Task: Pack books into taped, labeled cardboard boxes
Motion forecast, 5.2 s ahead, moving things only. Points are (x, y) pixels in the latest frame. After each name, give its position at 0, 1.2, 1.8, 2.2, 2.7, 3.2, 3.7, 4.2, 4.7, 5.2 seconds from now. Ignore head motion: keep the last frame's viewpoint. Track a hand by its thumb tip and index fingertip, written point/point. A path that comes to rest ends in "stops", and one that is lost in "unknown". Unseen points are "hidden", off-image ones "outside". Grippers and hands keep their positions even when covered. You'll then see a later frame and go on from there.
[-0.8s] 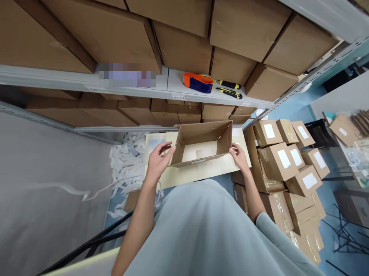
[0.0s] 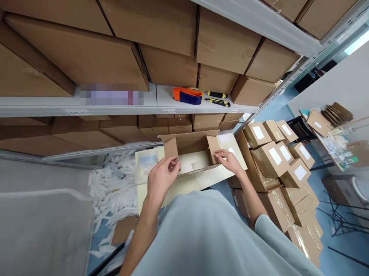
orange and blue tape dispenser: (188, 96) (188, 96) (188, 96) (188, 96) (183, 95) (201, 132) (193, 149) (189, 161) (194, 166) (213, 145)
left hand: (177, 162)/(178, 163) (171, 157)/(166, 151) (173, 156)/(173, 154) (176, 121)/(178, 120) (186, 121)/(190, 118) (190, 146)/(193, 143) (166, 161)/(162, 150) (160, 167)/(166, 163) (173, 163)/(177, 167) (152, 162)/(148, 163)
right hand: (216, 155)/(213, 158) (215, 144)/(214, 144) (214, 145)/(213, 146) (193, 107)/(192, 102) (192, 102)/(189, 94) (196, 144)/(194, 135) (187, 163)/(184, 156) (191, 174)/(191, 168) (200, 175)/(206, 170) (217, 150)/(220, 148)

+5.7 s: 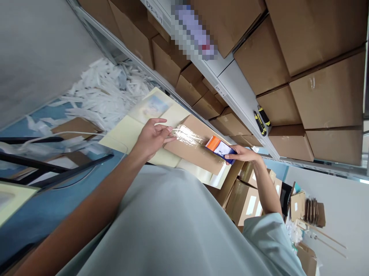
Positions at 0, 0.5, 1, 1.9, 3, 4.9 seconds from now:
cardboard box with white label: (195, 144) (195, 144) (195, 146) (202, 151) hidden (209, 152)
orange and blue tape dispenser: (221, 150) (216, 152) (213, 153) (245, 175) (229, 167) (245, 98)
left hand: (174, 127)/(166, 122) (169, 127)/(161, 119) (171, 130)/(168, 124) (175, 132)/(172, 129) unknown
right hand: (224, 161)/(226, 158) (218, 161)/(220, 162) (214, 161)/(218, 164) (249, 185)/(250, 186) (229, 175)/(229, 172) (233, 162)/(226, 155)

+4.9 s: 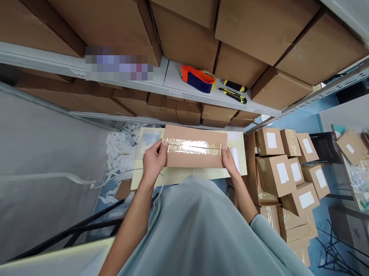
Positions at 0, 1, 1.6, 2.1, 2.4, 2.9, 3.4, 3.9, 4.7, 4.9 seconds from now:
cardboard box with white label: (194, 147) (198, 156) (197, 148) (190, 146) (190, 149) (194, 151) (193, 152) (193, 152) (189, 155) (190, 152)
white foam wrap roll: (236, 159) (236, 159) (236, 159) (243, 168) (247, 155) (251, 157) (250, 155) (248, 161) stops
foam-wrapped book: (148, 144) (148, 144) (148, 144) (148, 144) (148, 144) (148, 144) (148, 144) (148, 144) (148, 140) (138, 134)
left hand: (167, 142)/(168, 139) (181, 143)/(174, 143) (154, 162)/(168, 167) (192, 158)/(187, 153) (205, 162)/(206, 164) (204, 152)/(200, 142) (188, 137)/(190, 138) (152, 144)/(142, 139) (156, 146)/(149, 143) (139, 144)/(139, 141)
right hand: (223, 143)/(220, 141) (223, 148)/(223, 147) (233, 158)/(221, 155) (236, 164)/(247, 160) (241, 163)/(246, 153) (217, 133)/(216, 131) (238, 134)/(236, 134) (215, 147)/(215, 146) (172, 167)/(174, 170) (176, 166)/(176, 168)

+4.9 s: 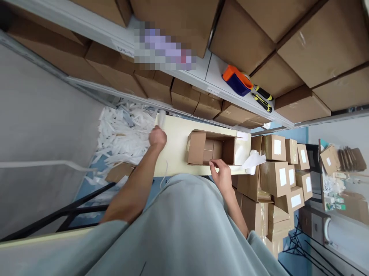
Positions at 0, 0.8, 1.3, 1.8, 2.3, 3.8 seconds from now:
cardboard box with white label: (212, 149) (215, 148) (215, 148) (217, 152) (218, 151) (222, 156)
foam-wrapped book: (161, 122) (231, 150) (227, 152) (222, 148) (222, 148) hidden
left hand: (162, 132)/(160, 128) (218, 150)/(222, 148) (217, 147)/(217, 138) (201, 159)/(201, 155) (208, 155)/(200, 132) (235, 105)/(238, 98)
right hand: (211, 162)/(208, 163) (243, 154)/(240, 150) (242, 155)/(239, 152) (231, 168)/(231, 158) (226, 156)/(241, 142) (239, 93)/(238, 82)

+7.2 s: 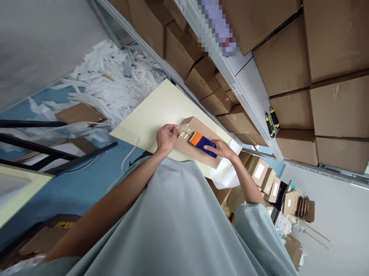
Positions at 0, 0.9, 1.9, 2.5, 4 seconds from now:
cardboard box with white label: (199, 143) (195, 143) hidden (204, 148) (204, 148)
orange and blue tape dispenser: (204, 145) (225, 161) (226, 159) (255, 94) (255, 95)
right hand: (201, 147)/(209, 150) (231, 168)/(231, 171) (229, 162)/(228, 162) (264, 116)/(264, 109) (218, 149)/(227, 148)

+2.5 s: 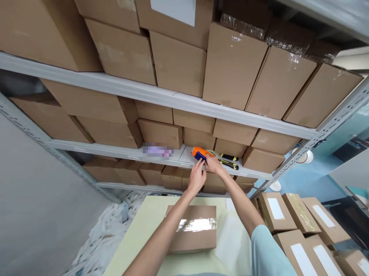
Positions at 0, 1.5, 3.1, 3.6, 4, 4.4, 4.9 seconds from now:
cardboard box with white label: (191, 228) (191, 228) (187, 218) (182, 218) (179, 219) stops
left hand: (204, 170)/(207, 161) (192, 220)/(179, 212) (169, 244)/(162, 236) unknown
right hand: (207, 163)/(206, 159) (206, 217)/(217, 207) (207, 237)/(214, 230) (203, 229)/(206, 223) unknown

